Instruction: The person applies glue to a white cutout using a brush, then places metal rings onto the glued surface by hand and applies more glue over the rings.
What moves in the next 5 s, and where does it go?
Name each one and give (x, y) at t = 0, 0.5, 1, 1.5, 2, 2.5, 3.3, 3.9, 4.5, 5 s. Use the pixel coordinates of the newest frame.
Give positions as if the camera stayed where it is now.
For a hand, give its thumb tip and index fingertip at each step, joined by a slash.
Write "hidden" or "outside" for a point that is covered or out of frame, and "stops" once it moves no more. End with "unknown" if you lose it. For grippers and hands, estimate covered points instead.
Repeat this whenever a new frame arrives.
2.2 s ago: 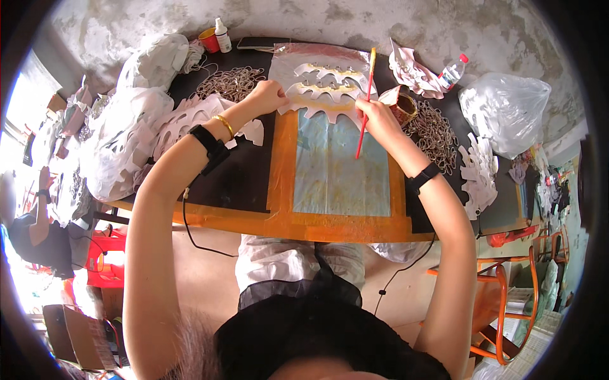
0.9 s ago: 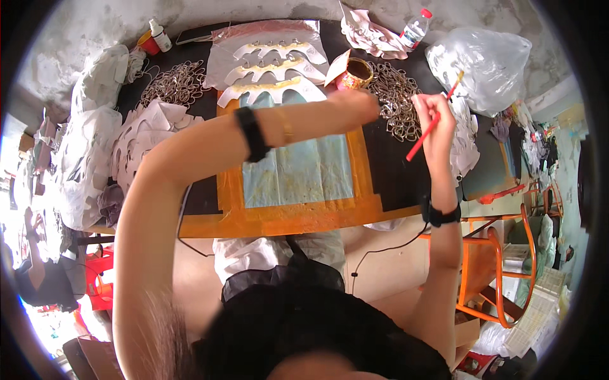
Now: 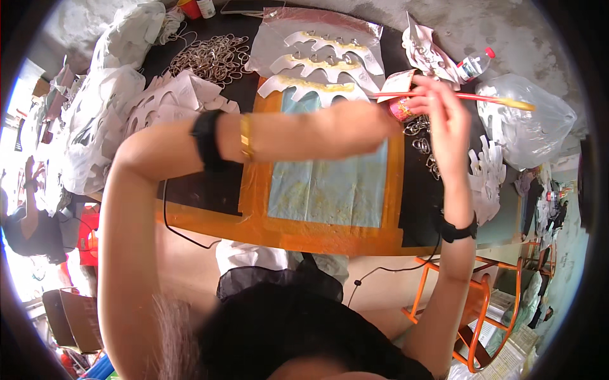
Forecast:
red-handled glue brush: (451, 96) (423, 103) (423, 104) (422, 104) (419, 102) (433, 104) (510, 100) (421, 93) (399, 108) (400, 105)
left hand: (369, 139)/(372, 134) (338, 69)/(337, 69) (339, 77)/(337, 78) (337, 75)/(338, 79) (336, 75)/(336, 75) (343, 77)/(341, 76) (403, 161)/(404, 158) (313, 73)/(313, 67) (319, 76)/(315, 73) (329, 74)/(322, 75)
right hand: (433, 92)/(420, 78) (391, 101)/(379, 89) (391, 102)/(379, 91) (389, 103)/(378, 92) (388, 97)/(373, 86) (403, 95)/(391, 85) (501, 89)/(491, 61) (391, 91)/(376, 85) (368, 111)/(350, 103) (367, 108)/(351, 102)

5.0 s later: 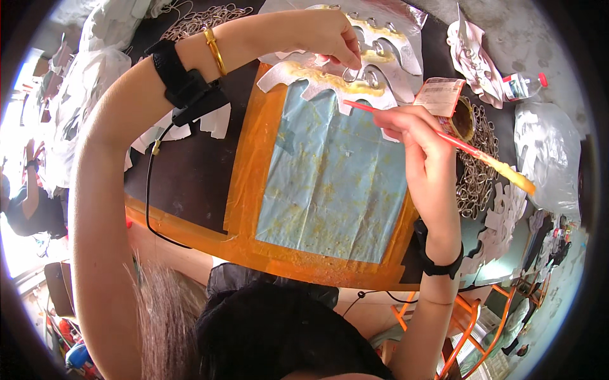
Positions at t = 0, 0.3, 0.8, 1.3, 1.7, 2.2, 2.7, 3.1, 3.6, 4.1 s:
red-handled glue brush: (445, 137) (445, 137) (445, 138) (443, 139) (442, 136) (457, 129) (413, 120) stops
left hand: (360, 68)/(351, 67) (354, 72)/(347, 72) (349, 72)/(344, 71) (334, 42)/(328, 36) (235, 62)/(239, 52) (232, 63)/(235, 53) (295, 44)/(296, 40) (332, 64)/(332, 61) (336, 71)/(335, 70) (334, 68)/(335, 67)
right hand: (403, 128)/(384, 118) (404, 128)/(385, 118) (404, 130)/(386, 119) (404, 128)/(386, 122) (405, 126)/(384, 119) (411, 118)/(388, 109) (370, 117)/(343, 110) (367, 118)/(345, 107) (368, 123)/(346, 110) (369, 124)/(345, 111)

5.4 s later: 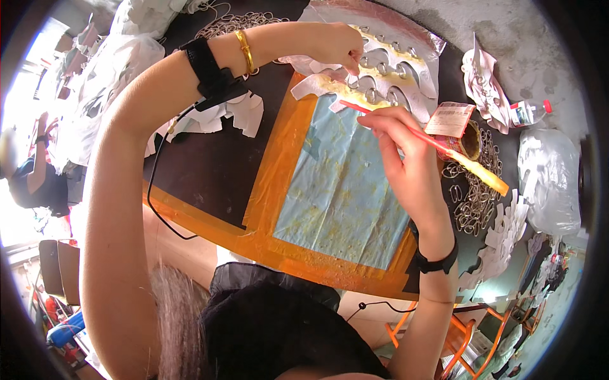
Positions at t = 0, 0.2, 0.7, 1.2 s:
red-handled glue brush: (428, 140) (428, 140) (427, 139) (448, 128)
left hand: (356, 77)/(348, 66) (356, 85)/(347, 77) (357, 85)/(349, 79) (327, 95)/(331, 89)
right hand: (383, 135)/(368, 125) (383, 136)/(370, 124) (384, 136)/(368, 124) (420, 127)/(414, 98)

